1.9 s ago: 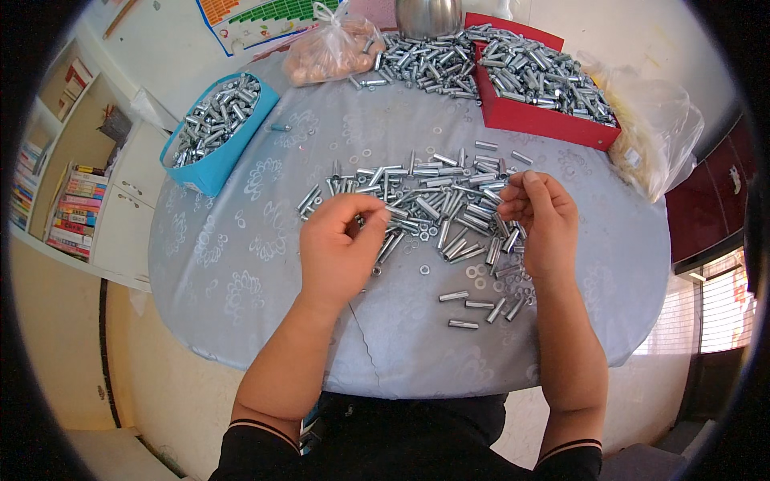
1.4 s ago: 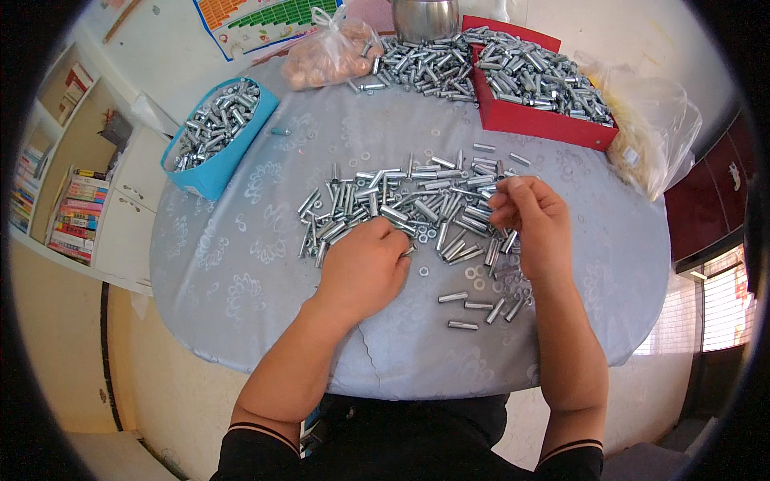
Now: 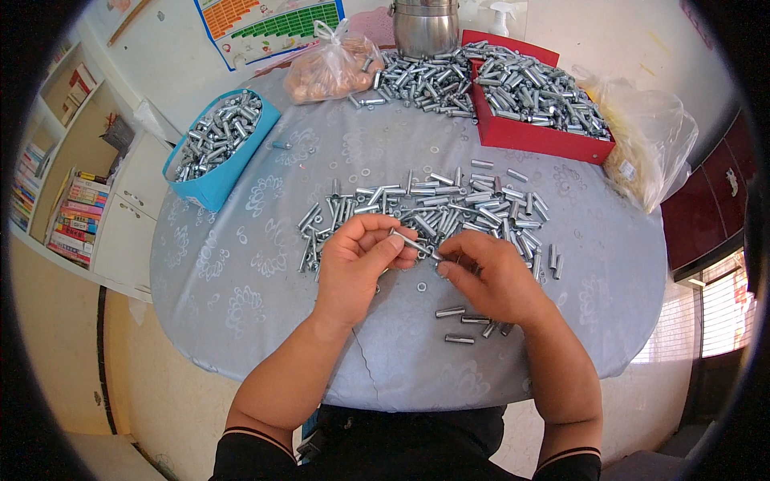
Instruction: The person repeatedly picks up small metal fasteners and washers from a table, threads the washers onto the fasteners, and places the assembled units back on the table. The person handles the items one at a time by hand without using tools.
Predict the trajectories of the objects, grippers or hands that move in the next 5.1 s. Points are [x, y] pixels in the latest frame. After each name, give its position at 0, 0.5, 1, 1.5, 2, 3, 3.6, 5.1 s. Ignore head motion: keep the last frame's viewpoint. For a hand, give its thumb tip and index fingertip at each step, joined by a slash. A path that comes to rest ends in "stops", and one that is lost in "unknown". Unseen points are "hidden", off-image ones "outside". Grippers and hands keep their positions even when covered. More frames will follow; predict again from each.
silver threaded bolt: [411, 243] [416, 239] [428, 253] [408, 232] [418, 244] [428, 248] [404, 224] [418, 236]
silver metal sleeve: [438, 257] [437, 241] [437, 253] [415, 232] [425, 244] [434, 248] [408, 223] [421, 235]
small flat metal washer: hidden hidden hidden hidden hidden [450, 247] [420, 219] [436, 232]
small hex nut: hidden hidden hidden hidden hidden hidden [430, 256] [448, 231]
left hand: [397, 238]/[398, 224] [409, 248]/[414, 234] [423, 262]/[427, 244] [396, 237]/[399, 226] [409, 249]/[413, 236] [414, 252]/[419, 241] [389, 232]/[393, 221] [402, 242]/[405, 230]
right hand: [447, 270]/[449, 257] [457, 251]/[454, 236] [454, 249]/[455, 242] [474, 289]/[471, 280] [472, 275]/[470, 268] [449, 258]/[452, 238] [444, 269]/[440, 261] [452, 243]/[454, 232]

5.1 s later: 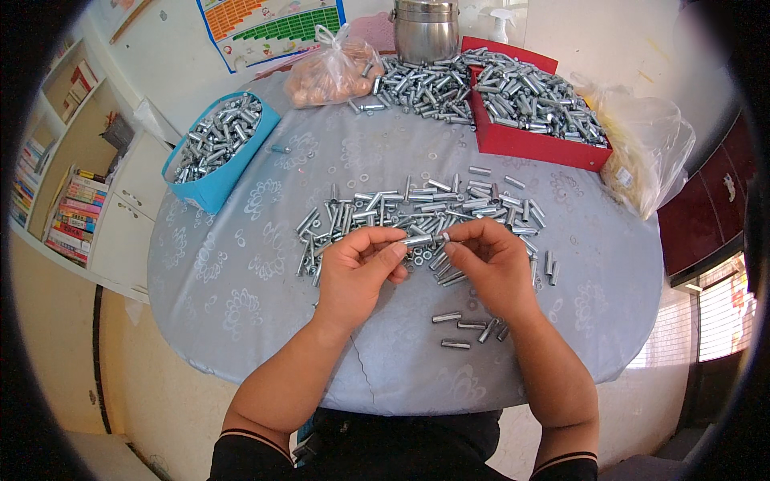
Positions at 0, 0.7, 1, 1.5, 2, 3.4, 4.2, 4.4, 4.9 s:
silver threaded bolt: [415, 242] [423, 252] [420, 248] [421, 249] stops
silver metal sleeve: [419, 240] [427, 251] [425, 248] [426, 249] stops
small flat metal washer: [433, 238] [442, 251] [439, 248] [440, 248] [442, 250] hidden hidden [443, 254] hidden
small hex nut: [445, 237] [450, 251] stops
left hand: [400, 247]/[403, 235] [409, 255]/[414, 243] [405, 254]/[410, 241] [406, 253]/[411, 241] [407, 254]/[413, 242] [412, 259]/[417, 247] stops
right hand: [449, 248]/[451, 238] [451, 253]/[454, 259] [448, 260]/[450, 255] [448, 255]/[448, 248] [447, 250]/[448, 254] [443, 257]/[447, 251] stops

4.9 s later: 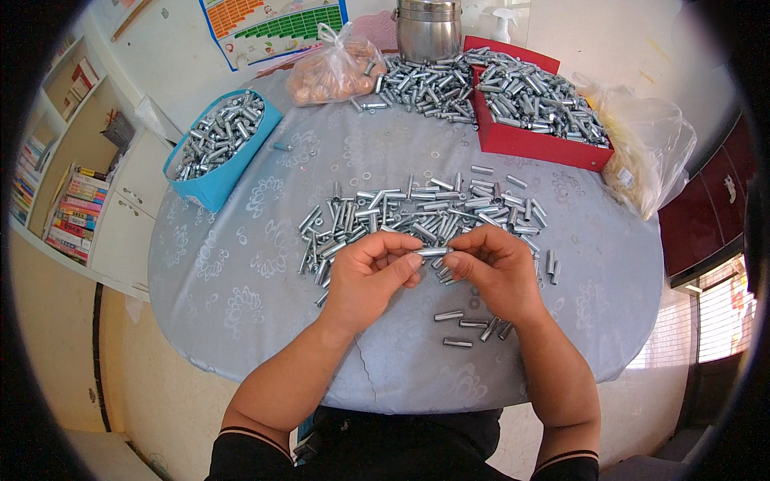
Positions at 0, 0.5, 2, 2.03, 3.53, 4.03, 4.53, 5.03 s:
silver threaded bolt: hidden hidden [389, 243] [389, 243] [414, 245] [413, 247] [409, 250] [421, 260]
silver metal sleeve: hidden hidden [476, 218] [459, 213] [445, 246] [438, 248] [437, 247] [426, 259]
left hand: [415, 258]/[418, 244] [390, 238]/[393, 221] [395, 249]/[394, 239] [394, 245]/[392, 235] [396, 237]/[407, 241] [399, 241]/[409, 243] [403, 255]/[416, 239] [410, 267]/[419, 224]
right hand: [448, 260]/[451, 248] [455, 272]/[453, 266] [488, 221]/[484, 220] [480, 227]/[476, 223] [464, 242]/[452, 235] [455, 251]/[446, 241] [453, 254]/[446, 240] [445, 263]/[444, 250]

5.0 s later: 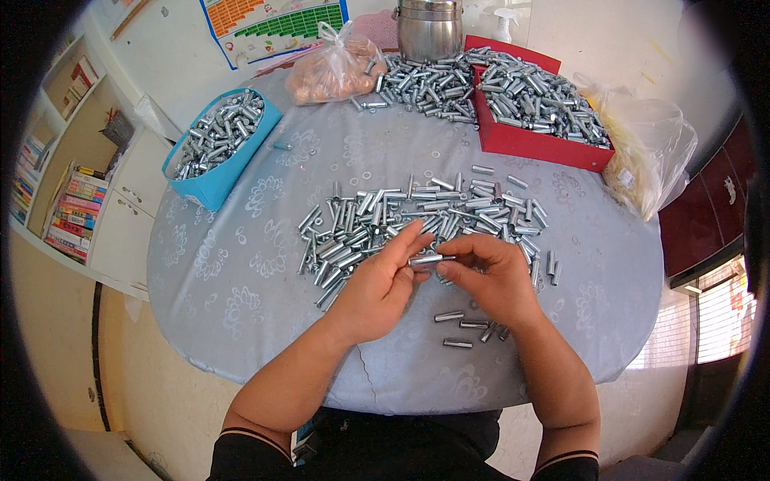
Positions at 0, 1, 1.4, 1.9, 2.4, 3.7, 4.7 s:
silver threaded bolt: [421, 261] [410, 243] [422, 255] [426, 253] [428, 253] [459, 282] [435, 262]
silver metal sleeve: [426, 260] [417, 243] [429, 255] [432, 253] [434, 253] [463, 282] [439, 261]
small flat metal washer: hidden hidden hidden [454, 253] [451, 252] [480, 283] [455, 260]
left hand: [410, 267]/[419, 225] [402, 249]/[406, 235] [415, 263]/[420, 247] [415, 262]/[420, 247] [417, 260]/[422, 246] [445, 285]/[453, 273] [421, 267]/[429, 255]
right hand: [445, 264]/[444, 251] [485, 301]/[479, 297] [482, 296]/[480, 290] [459, 260]/[463, 252] [457, 261]/[463, 254] [509, 310]/[507, 302] [466, 269]/[471, 263]

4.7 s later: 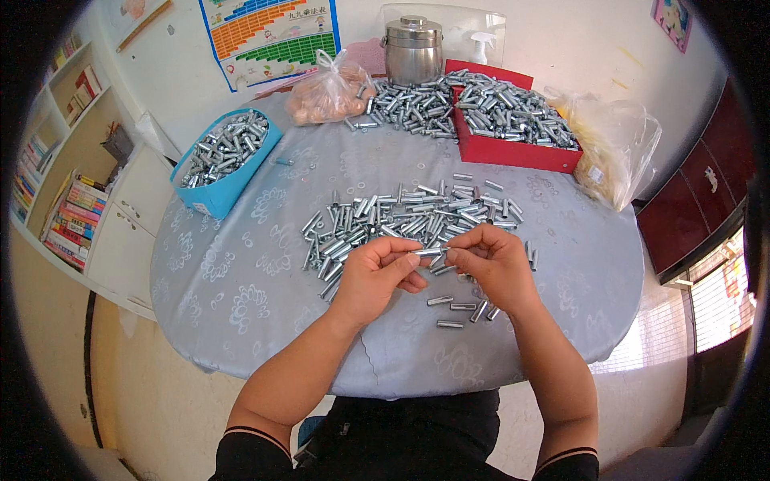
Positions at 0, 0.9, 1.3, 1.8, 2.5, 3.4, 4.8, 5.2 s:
silver threaded bolt: [425, 253] [422, 241] [380, 213] [380, 216] [409, 237] [414, 247] stops
silver metal sleeve: [428, 251] [425, 240] [383, 212] [382, 214] [411, 237] [416, 247] stops
small flat metal washer: [442, 250] [438, 237] [394, 208] [394, 210] [424, 235] [428, 246] stops
small hex nut: hidden hidden hidden [417, 254] [435, 236] [434, 245] stops
left hand: [412, 257]/[419, 247] [409, 246]/[416, 236] [370, 221]/[375, 210] [366, 223]/[371, 212] [396, 243]/[401, 233] [400, 252]/[406, 244] stops
right hand: [452, 256]/[455, 251] [446, 243]/[443, 233] [452, 225]/[453, 220] [423, 259]/[425, 254] [441, 241]/[442, 236] [439, 254]/[437, 243] [442, 246]/[442, 248] [438, 256]/[441, 255]

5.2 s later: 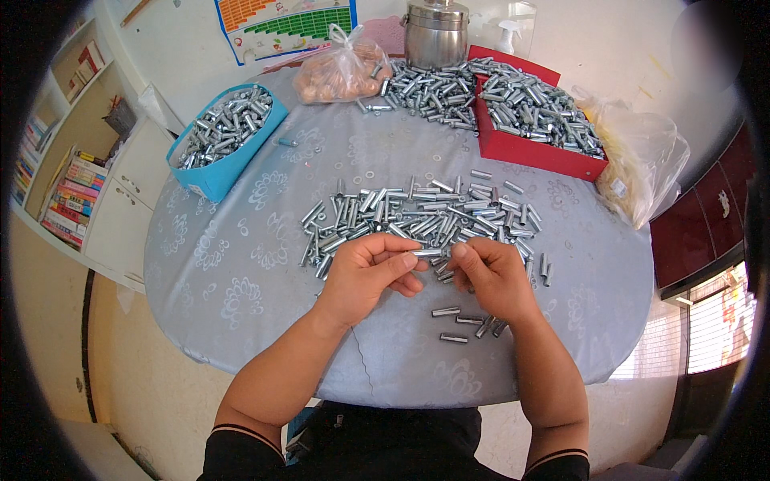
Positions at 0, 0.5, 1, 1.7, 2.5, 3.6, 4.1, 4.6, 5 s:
silver metal sleeve: [454, 338] [454, 338] [454, 338] [454, 338] [454, 338] [454, 338] [454, 338] [453, 337] [468, 284]
left hand: [410, 257]/[417, 247] [410, 257]/[417, 247] [410, 257]/[417, 248] [409, 253]/[417, 246] [390, 239]/[398, 231] [441, 290]/[443, 282] [461, 272]/[450, 263] [438, 259]/[434, 252] [417, 245]/[421, 231]
right hand: [449, 263]/[452, 261] [452, 257]/[452, 248] [448, 261]/[448, 256] [452, 253]/[450, 253] [512, 210]/[498, 186] [528, 228]/[518, 228] [515, 304]/[513, 298] [465, 345]/[468, 334] [478, 299]/[484, 289]

